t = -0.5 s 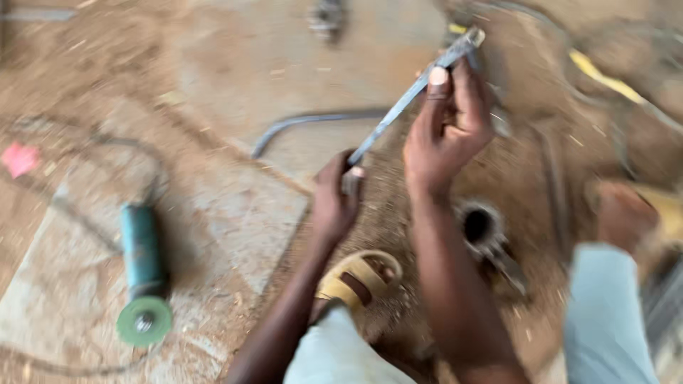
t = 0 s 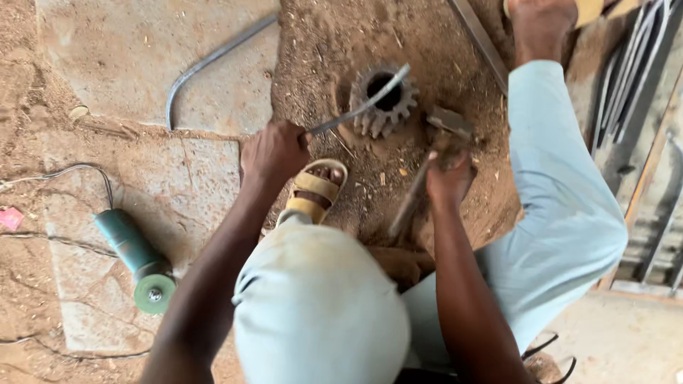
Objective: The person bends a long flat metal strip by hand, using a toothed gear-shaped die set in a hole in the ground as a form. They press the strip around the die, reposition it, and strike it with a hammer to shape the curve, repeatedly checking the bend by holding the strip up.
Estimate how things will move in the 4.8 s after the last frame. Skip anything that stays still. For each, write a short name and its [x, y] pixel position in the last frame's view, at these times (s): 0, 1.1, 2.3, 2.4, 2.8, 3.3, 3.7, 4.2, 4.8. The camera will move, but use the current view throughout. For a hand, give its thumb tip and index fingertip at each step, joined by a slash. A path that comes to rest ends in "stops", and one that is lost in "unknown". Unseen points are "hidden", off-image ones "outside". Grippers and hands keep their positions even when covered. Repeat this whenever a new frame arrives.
curved flat metal strip: [347, 115] [354, 103] [350, 102] [341, 102] [347, 100] [308, 54] [226, 56] [221, 65] [223, 66]
hammer with wooden handle: [426, 173] [519, 118] [436, 65] [409, 98] [444, 156] [400, 177] stops
left hand: [308, 134]/[300, 143] [311, 128]/[310, 127] [308, 115]/[299, 108] [308, 112]/[298, 108] [311, 128]/[308, 135] [320, 149]/[316, 123] [179, 129]/[146, 115] [190, 132]/[182, 122] [189, 132]/[186, 125]
right hand: [421, 150]/[446, 142] [498, 151]/[504, 144] [428, 105]/[448, 94] [411, 116]/[427, 105] [443, 161]/[439, 164] [306, 108]/[310, 111] [253, 41]/[249, 34] [243, 51]/[244, 39] [247, 53]/[249, 50]

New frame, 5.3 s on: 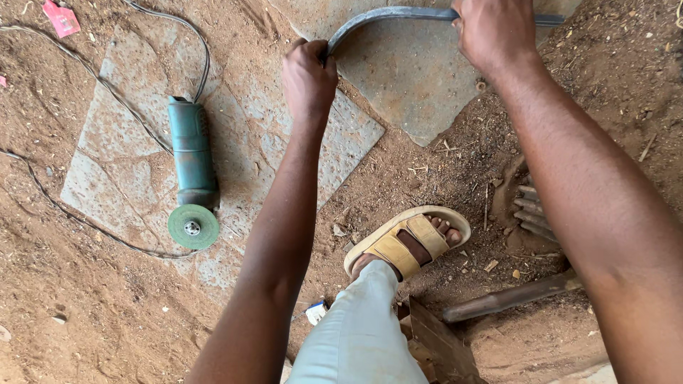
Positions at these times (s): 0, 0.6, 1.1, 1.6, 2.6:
curved flat metal strip: [422, 13] [433, 13] [429, 14] [430, 14] [436, 1]
left hand: [324, 57]/[325, 47] [307, 93]/[290, 67] [322, 77]/[310, 56] [322, 59]/[317, 50] [321, 115]/[307, 100]
right hand: [455, 17]/[460, 14] [596, 21]/[605, 10] [560, 35]/[572, 20] [552, 28]/[566, 18] [457, 0]/outside

